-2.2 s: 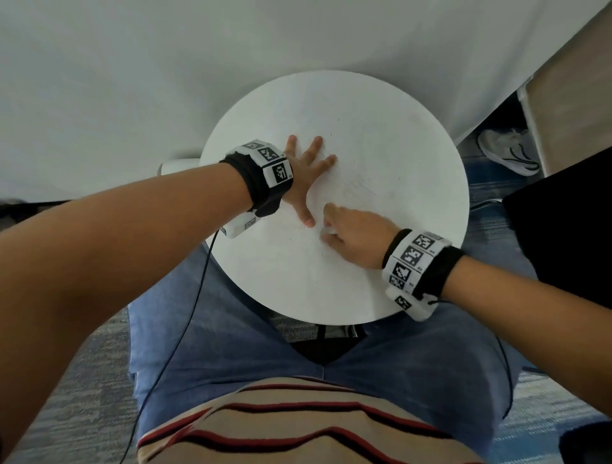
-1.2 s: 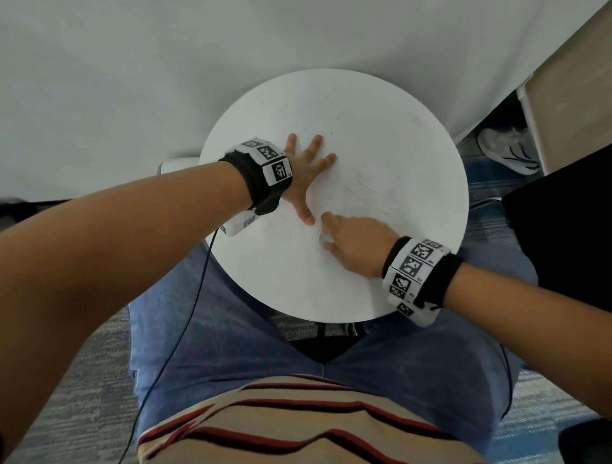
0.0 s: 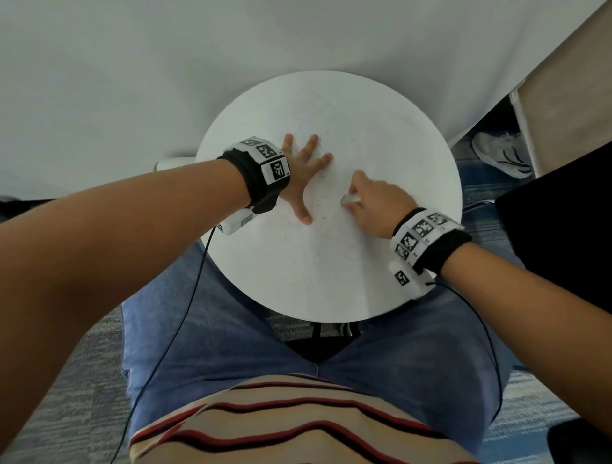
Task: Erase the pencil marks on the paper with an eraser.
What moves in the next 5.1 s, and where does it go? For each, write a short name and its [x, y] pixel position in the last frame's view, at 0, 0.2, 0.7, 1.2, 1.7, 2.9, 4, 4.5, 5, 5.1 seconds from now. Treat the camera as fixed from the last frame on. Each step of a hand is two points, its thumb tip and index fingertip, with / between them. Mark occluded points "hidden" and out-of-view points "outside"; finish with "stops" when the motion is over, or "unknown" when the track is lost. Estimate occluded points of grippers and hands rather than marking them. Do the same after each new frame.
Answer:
small white eraser: [350, 199] [326, 241] [343, 215] [325, 222] [321, 235] [347, 250] [340, 209] [323, 234] [344, 206] [339, 214]
right hand: [345, 201]/[353, 194] [324, 243]/[326, 232] [333, 219]/[339, 212] [323, 221]/[326, 213] [313, 234]/[319, 225] [342, 252]/[343, 246] [337, 210]/[342, 200] [319, 237]/[325, 229] [338, 210]/[347, 202] [334, 216]/[340, 208]

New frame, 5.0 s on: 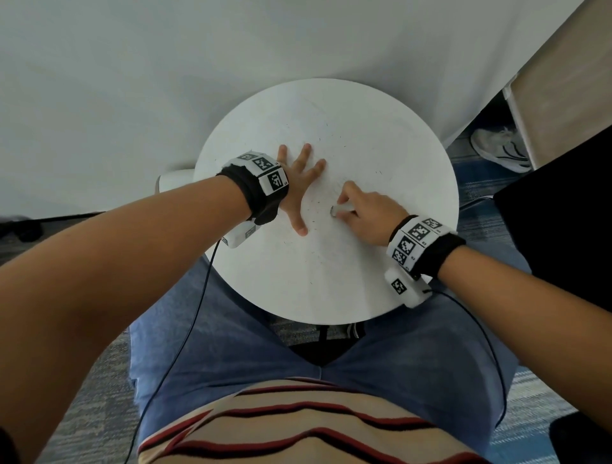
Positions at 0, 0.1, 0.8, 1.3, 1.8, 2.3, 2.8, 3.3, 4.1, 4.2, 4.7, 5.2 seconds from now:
small white eraser: [340, 209] [335, 217] [339, 213] [317, 236] [327, 216] [311, 233] [318, 221] [325, 228] [338, 206] [339, 213] [316, 254] [332, 228]
left hand: [301, 236]/[319, 161] [301, 237]/[320, 160] [302, 235]/[320, 159] [302, 236]/[319, 160] [287, 231]/[307, 158] [290, 231]/[309, 157] [292, 227]/[308, 154] [292, 229]/[309, 155] [301, 232]/[307, 156] [304, 234]/[309, 156] stops
right hand: [334, 213]/[343, 205] [330, 219]/[337, 212] [334, 217]/[342, 210] [315, 237]/[319, 229] [318, 223]/[324, 216] [308, 238]/[313, 226] [316, 225]/[320, 212] [317, 229]/[327, 222] [330, 207]/[342, 204] [332, 213]/[344, 209] [313, 258]/[311, 243] [324, 230]/[337, 223]

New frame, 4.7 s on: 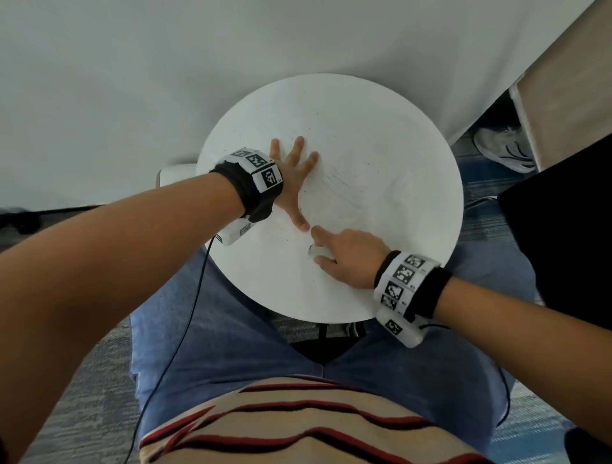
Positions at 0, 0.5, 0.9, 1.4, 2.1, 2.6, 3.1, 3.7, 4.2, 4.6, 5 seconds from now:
small white eraser: [319, 252] [337, 226] [328, 234] [335, 210] [331, 208] [335, 232] [335, 228] [335, 230] [332, 240] [329, 249] [332, 246]
left hand: [306, 234]/[313, 153] [308, 233]/[314, 153] [307, 233]/[314, 154] [307, 233]/[314, 153] [305, 232]/[313, 152] [306, 234]/[329, 166] [309, 236]/[338, 177] stops
right hand: [317, 255]/[315, 240] [329, 227]/[341, 221] [320, 240]/[329, 230] [329, 212]/[341, 206] [329, 208]/[334, 197] [328, 235]/[335, 226] [329, 230]/[337, 220] [329, 233]/[331, 219] [328, 243]/[330, 228] [327, 253]/[332, 238] [328, 248]/[339, 239]

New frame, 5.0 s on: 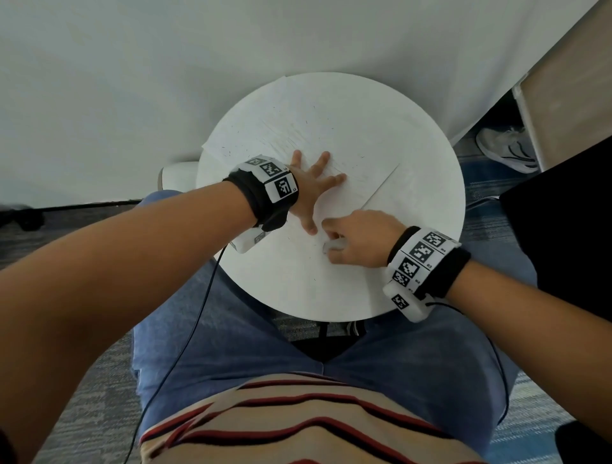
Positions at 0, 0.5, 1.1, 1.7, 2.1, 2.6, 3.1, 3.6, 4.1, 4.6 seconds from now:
small white eraser: [334, 245] [342, 216] [360, 214] [342, 227] [344, 236] [373, 203] [346, 217] [361, 190] [347, 212] [348, 206]
left hand: [312, 235]/[340, 173] [317, 239]/[341, 172] [318, 247]/[347, 179] [318, 246]/[347, 178] [318, 248]/[347, 179] [321, 241]/[349, 178] [318, 239]/[349, 175] [318, 239]/[349, 175] [315, 240]/[338, 162] [314, 246]/[337, 168]
right hand: [329, 247]/[340, 238] [339, 218]/[349, 215] [349, 217]/[359, 210] [341, 227]/[342, 214] [339, 240]/[343, 229] [361, 207]/[372, 200] [340, 222]/[348, 213] [356, 192]/[366, 184] [345, 219]/[342, 207] [341, 208]/[350, 205]

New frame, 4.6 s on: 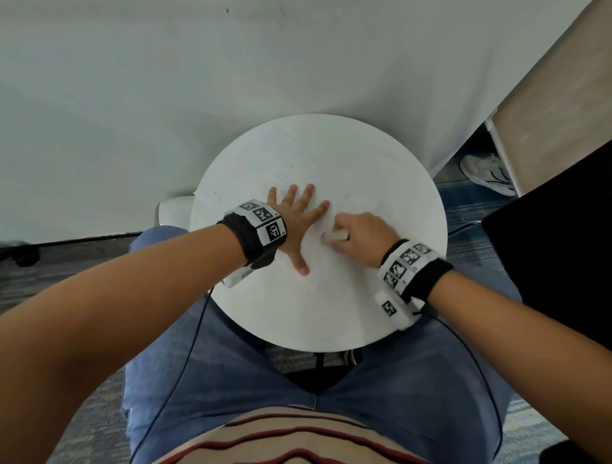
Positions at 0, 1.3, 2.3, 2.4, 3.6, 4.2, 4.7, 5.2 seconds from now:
small white eraser: [335, 235] [355, 232] [341, 246] [327, 266] [368, 228] [360, 227] [347, 239] [332, 262]
white paper sheet with pencil marks: [292, 201] [283, 214] stops
left hand: [304, 275]/[324, 199] [306, 274]/[325, 209] [306, 274]/[335, 214] [305, 274]/[334, 214] [318, 276]/[342, 211] stops
right hand: [328, 238]/[337, 234] [345, 237]/[359, 232] [339, 247]/[342, 235] [327, 267]/[330, 257] [362, 227]/[372, 226] [349, 231]/[361, 226] [343, 237]/[347, 229] [326, 265]/[332, 255]

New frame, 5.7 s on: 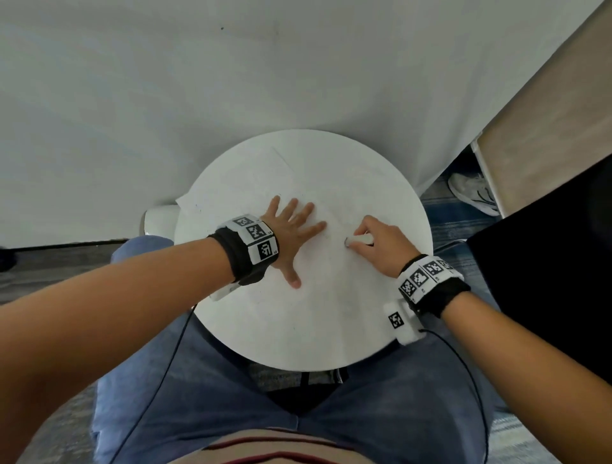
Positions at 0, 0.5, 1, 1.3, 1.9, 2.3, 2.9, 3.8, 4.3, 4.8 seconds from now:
small white eraser: [359, 240] [326, 263] [319, 265] [330, 245] [327, 255] [341, 234] [330, 254] [327, 248] [298, 284] [319, 254]
white paper sheet with pencil marks: [274, 218] [274, 219] [274, 219] [268, 227] stops
left hand: [298, 286]/[322, 219] [297, 287]/[321, 219] [297, 287]/[319, 222] [267, 285]/[307, 219] [262, 284]/[308, 221] [276, 291]/[315, 226] [277, 293]/[316, 228] [269, 297]/[311, 229] stops
right hand: [348, 242]/[358, 237] [321, 261]/[329, 253] [311, 266]/[322, 262] [324, 245]/[335, 239] [316, 258]/[328, 250] [333, 234]/[346, 230] [322, 257]/[333, 249] [319, 249]/[331, 241] [293, 283]/[300, 269] [310, 258]/[321, 249]

